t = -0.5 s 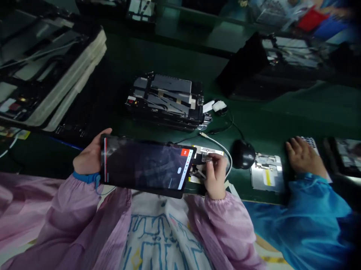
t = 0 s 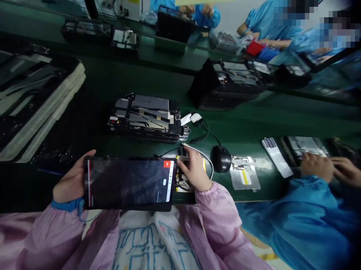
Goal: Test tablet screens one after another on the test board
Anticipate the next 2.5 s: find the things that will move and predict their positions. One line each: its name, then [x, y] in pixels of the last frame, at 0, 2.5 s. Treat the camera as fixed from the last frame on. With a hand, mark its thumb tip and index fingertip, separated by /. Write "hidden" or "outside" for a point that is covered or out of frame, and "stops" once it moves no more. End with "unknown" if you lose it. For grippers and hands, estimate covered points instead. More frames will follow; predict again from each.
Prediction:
right hand: [178, 161]/[182, 149] [222, 86]/[183, 88]

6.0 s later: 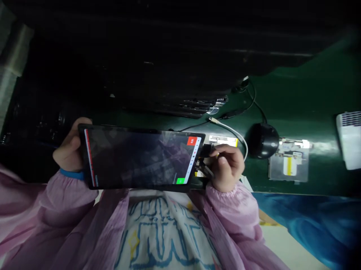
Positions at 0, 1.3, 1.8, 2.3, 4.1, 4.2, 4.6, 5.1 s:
tablet screen with metal back: hidden [138, 153] hidden hidden [133, 191] [144, 169] [155, 160] [147, 162]
blue marker pen: hidden [36, 152] [36, 152] [36, 152] [36, 152] [36, 152] [36, 152] [40, 216]
right hand: [220, 159]/[218, 149] [207, 158]/[200, 152] [202, 157]/[198, 154] [209, 160]/[206, 158] [215, 203]/[203, 200] [216, 193]/[204, 190] [193, 182]/[184, 177] [167, 200]/[166, 186]

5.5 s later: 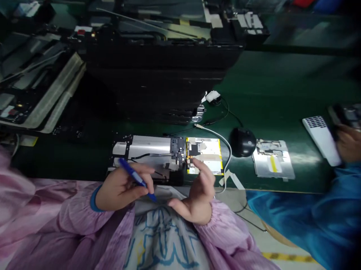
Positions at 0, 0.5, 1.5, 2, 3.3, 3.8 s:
blue marker pen: [136, 178] [142, 217] [130, 186] [154, 177] [47, 175] [74, 171]
small blue pen cap: hidden hidden [207, 183] [192, 164] hidden hidden
left hand: [147, 191]/[154, 175] [160, 201]/[159, 205] [156, 184]/[162, 187] [168, 175]/[165, 179] [61, 159]/[65, 176] [86, 154]/[97, 153]
right hand: [173, 201]/[194, 172] [177, 195]/[172, 187] [205, 181]/[202, 193] [185, 166]/[188, 166] [191, 136]/[194, 125] [193, 128]/[203, 114]

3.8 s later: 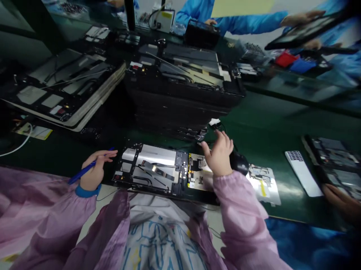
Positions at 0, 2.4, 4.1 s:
tablet screen with metal back: [183, 67] [196, 164] [149, 167]
blue marker pen: [91, 167] [99, 182] [91, 169]
left hand: [104, 152]/[111, 153] [124, 168]/[112, 167] [115, 154]/[100, 163]
right hand: [200, 144]/[210, 134] [252, 194]/[251, 166] [196, 190]/[177, 194]

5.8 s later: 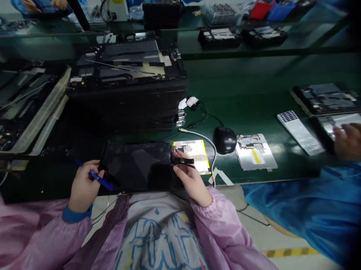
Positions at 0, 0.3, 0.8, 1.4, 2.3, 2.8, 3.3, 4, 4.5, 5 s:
blue marker pen: [96, 176] [148, 170] [173, 155] [171, 153] [171, 154] [175, 153] stops
left hand: [103, 169]/[96, 173] [158, 165]/[156, 164] [178, 154]/[175, 155] [177, 154]/[173, 152] [170, 154]/[172, 154] [172, 155]/[175, 154] [174, 155]/[175, 152] [174, 153]/[174, 151] stops
right hand: [175, 165]/[175, 150] [189, 156]/[184, 151] [188, 159]/[185, 156] [187, 158]/[183, 147] [180, 166]/[176, 159] [180, 165]/[178, 158] stops

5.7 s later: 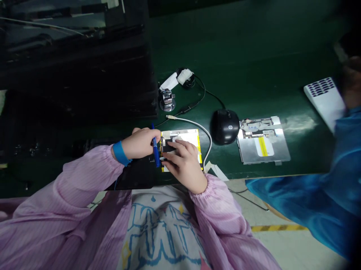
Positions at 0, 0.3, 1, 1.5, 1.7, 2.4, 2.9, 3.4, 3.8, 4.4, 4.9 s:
blue marker pen: [155, 147] [157, 147] [157, 148] [163, 162] [163, 158] [152, 167] [153, 159] [155, 159] [156, 160] [139, 162] [60, 159]
left hand: [156, 147]/[156, 146] [156, 147]/[157, 146] [158, 147]/[157, 146] [168, 162]/[174, 157] [164, 158]/[168, 157] [162, 166]/[161, 165] [154, 156]/[153, 162] [154, 155]/[155, 160] [155, 155]/[155, 160] [146, 158]/[145, 156] [70, 149]/[72, 149]
right hand: [164, 161]/[162, 155] [163, 161]/[162, 154] [165, 160]/[160, 150] [178, 160]/[174, 159] [180, 157]/[177, 150] [164, 165]/[171, 163] [171, 164]/[167, 158] [168, 167]/[164, 156] [167, 167]/[164, 156] [163, 170]/[163, 155] [163, 155]/[171, 141]

